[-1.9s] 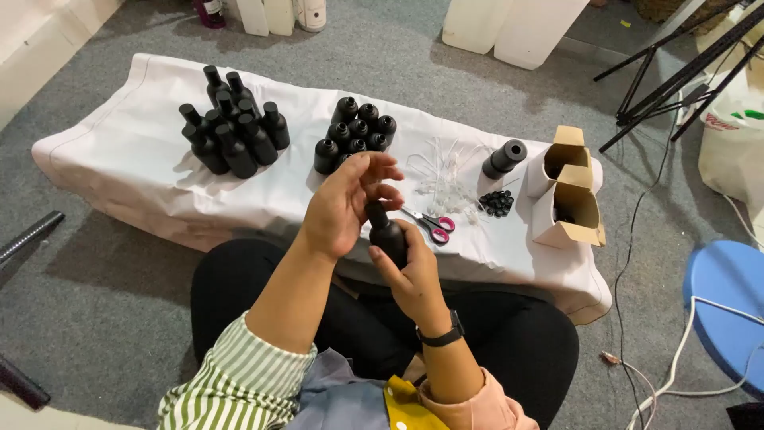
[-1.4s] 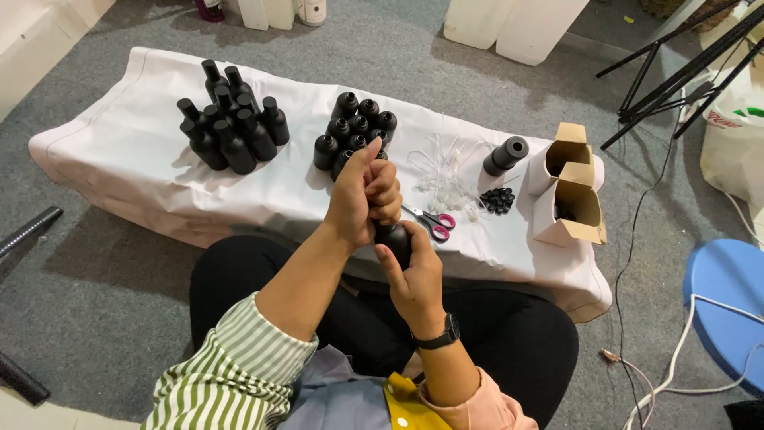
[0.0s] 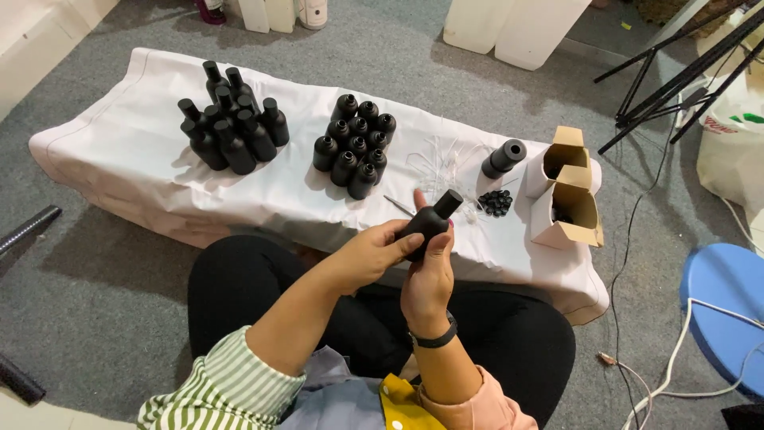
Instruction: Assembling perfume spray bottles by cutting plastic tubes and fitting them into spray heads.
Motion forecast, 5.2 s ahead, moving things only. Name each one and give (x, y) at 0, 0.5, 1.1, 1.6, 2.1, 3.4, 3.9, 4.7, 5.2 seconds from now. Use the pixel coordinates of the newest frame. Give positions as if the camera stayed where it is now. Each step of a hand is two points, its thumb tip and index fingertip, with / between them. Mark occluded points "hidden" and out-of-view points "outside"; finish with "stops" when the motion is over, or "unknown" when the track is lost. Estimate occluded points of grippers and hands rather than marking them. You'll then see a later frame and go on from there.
black capped perfume bottle: (426, 225) (397, 239) (398, 229) (401, 228) (400, 251) (410, 202) (410, 207) (405, 226) (422, 205)
left hand: (424, 235)/(428, 231) (388, 217)/(398, 257) (397, 227)/(391, 244) (409, 243)/(396, 234) (416, 261)/(413, 277) (402, 195)/(383, 192) (420, 170)/(419, 165) (413, 172)/(418, 179) (416, 219)/(425, 199)
right hand: (453, 229)/(428, 203) (446, 205)/(438, 225) (435, 194)/(440, 227) (433, 189)/(444, 223) (409, 189)/(437, 224) (398, 201)/(405, 177) (394, 211)/(414, 193) (411, 220)/(391, 216) (424, 209)/(421, 190)

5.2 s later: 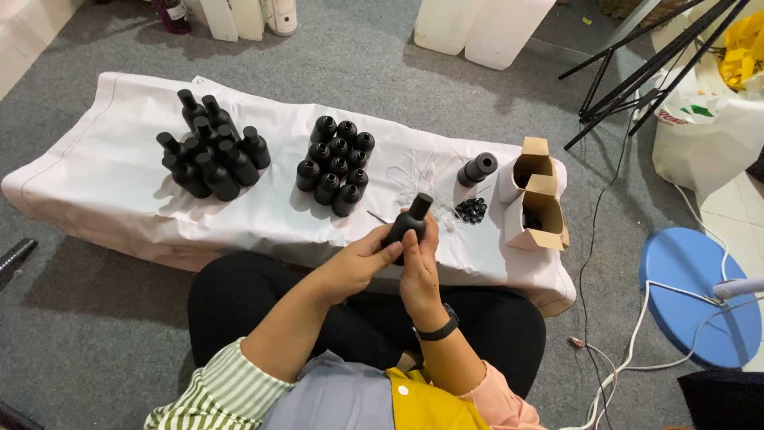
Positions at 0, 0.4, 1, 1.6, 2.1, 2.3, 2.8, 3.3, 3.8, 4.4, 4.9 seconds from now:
black capped perfume bottle: (407, 228) (386, 259) (375, 265) (360, 245) (304, 137) (272, 106) (252, 120) stops
left hand: (403, 244)/(409, 221) (381, 241)/(391, 274) (383, 280)/(378, 276) (359, 263)/(348, 238) (267, 199)/(241, 191) (261, 201)/(234, 195) (265, 199)/(238, 193) (265, 199)/(240, 193) (264, 201)/(240, 196) (263, 201)/(247, 199) (265, 202)/(249, 200)
right hand: (410, 233)/(405, 214) (405, 229)/(413, 246) (392, 242)/(396, 261) (362, 247)/(364, 228) (299, 148)/(304, 116) (265, 112)/(267, 84) (256, 129)/(241, 107) (273, 122)/(254, 89) (366, 254)/(358, 248) (429, 209)/(439, 195) (443, 202)/(440, 194)

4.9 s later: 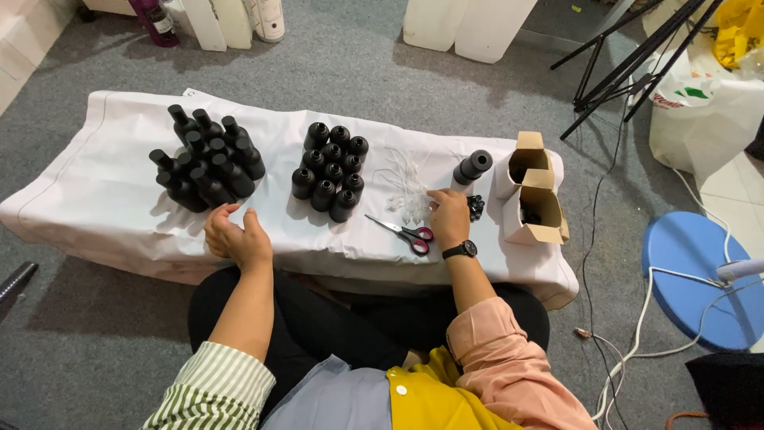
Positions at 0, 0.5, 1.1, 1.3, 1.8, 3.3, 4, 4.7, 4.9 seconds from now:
clear spray pump with plastic tube: hidden hidden (409, 203) (403, 211) (405, 217) hidden (405, 237) (353, 264) (348, 270)
left hand: (251, 213)/(235, 212) (251, 213)/(236, 212) (261, 216)/(249, 215) (324, 218)/(325, 205) (388, 226)/(391, 212) (409, 209)/(397, 177) (423, 226)/(423, 230) (369, 229)/(383, 239) (365, 238)/(380, 248)
right hand: (432, 202)/(429, 194) (425, 194)/(428, 190) (408, 207)/(413, 206) (403, 218)/(409, 210) (418, 206)/(424, 202) (427, 193)/(432, 193) (452, 218)/(448, 204) (398, 206)/(437, 175) (380, 200)/(433, 168)

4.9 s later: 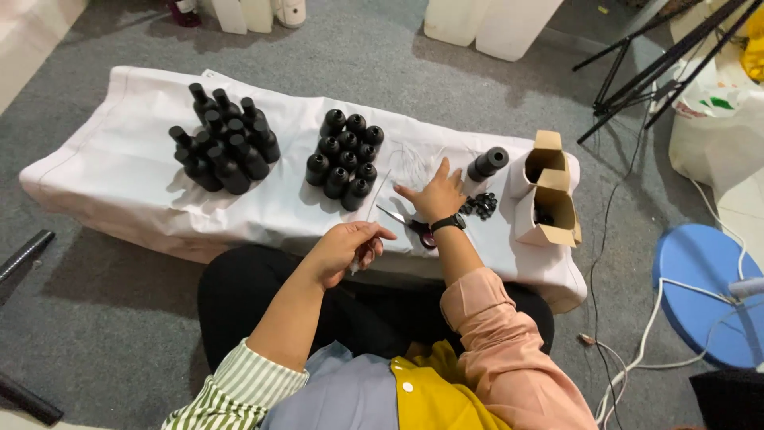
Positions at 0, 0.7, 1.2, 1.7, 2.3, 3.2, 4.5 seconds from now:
scissors with pink and black handles: (412, 226) (412, 226) (411, 222) (414, 230) (428, 219) (394, 242) (412, 230)
clear spray pump with plastic tube: (358, 253) (345, 246) (355, 216) (369, 212) (376, 212) (363, 204) (369, 220)
left hand: (377, 223)/(392, 234) (348, 218)/(369, 218) (359, 215)/(365, 209) (374, 215)/(372, 212) (378, 206)/(376, 203) (349, 189)/(350, 184) (379, 214)/(376, 199)
right hand: (394, 187)/(449, 159) (417, 188)/(435, 153) (426, 237)/(425, 226) (428, 244)/(429, 236) (393, 242)/(410, 229) (375, 253)/(392, 244) (389, 261)/(402, 256)

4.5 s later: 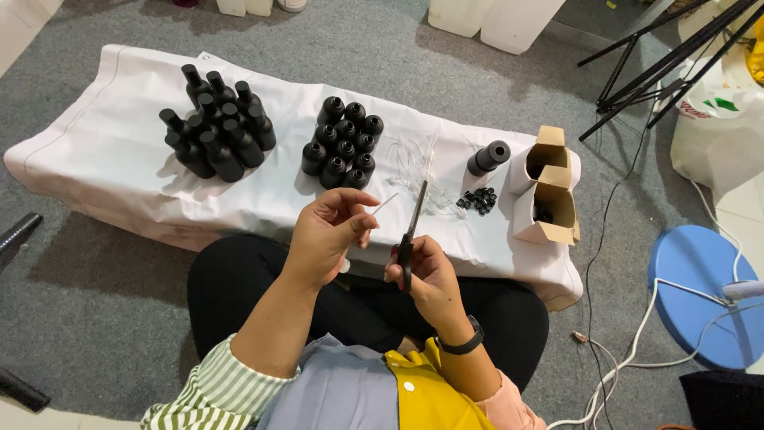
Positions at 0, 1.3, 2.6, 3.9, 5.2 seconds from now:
clear spray pump with plastic tube: (365, 222) (373, 218) (383, 225) (388, 228) (393, 236)
left hand: (376, 216)/(373, 201) (377, 205)/(379, 197) (392, 212)/(394, 207) (399, 220)/(395, 210) (408, 232)/(402, 221)

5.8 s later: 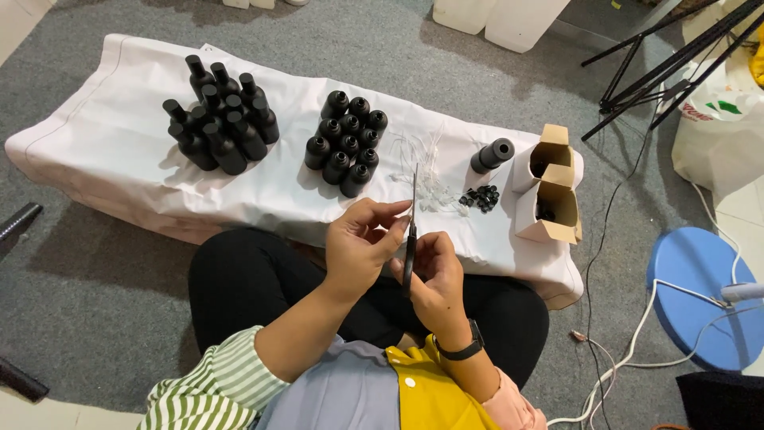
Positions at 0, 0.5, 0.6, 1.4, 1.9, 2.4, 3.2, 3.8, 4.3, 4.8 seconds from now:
scissors with pink and black handles: (412, 229) (412, 229) (411, 229) (413, 230) (413, 229) (417, 231) (413, 233) (417, 207) stops
clear spray pump with plastic tube: (399, 229) (400, 230) (400, 230) (400, 230) (401, 229) (405, 232) (400, 240) (373, 245) (389, 228) (423, 226)
left hand: (410, 222)/(406, 207) (410, 222)/(406, 207) (409, 223)/(404, 207) (409, 222)/(407, 211) (411, 221)/(409, 210) (417, 220)/(414, 211) (408, 224)/(406, 215) (368, 202)/(371, 193) (361, 192)/(362, 182) (372, 210)/(370, 206)
right hand: (392, 256)/(411, 252) (392, 256)/(413, 251) (391, 256)/(414, 252) (392, 255)/(412, 256) (393, 254)/(412, 257) (401, 249)/(415, 257) (397, 248)/(406, 261) (439, 219)/(433, 219) (401, 256)/(400, 243) (457, 242)/(459, 227)

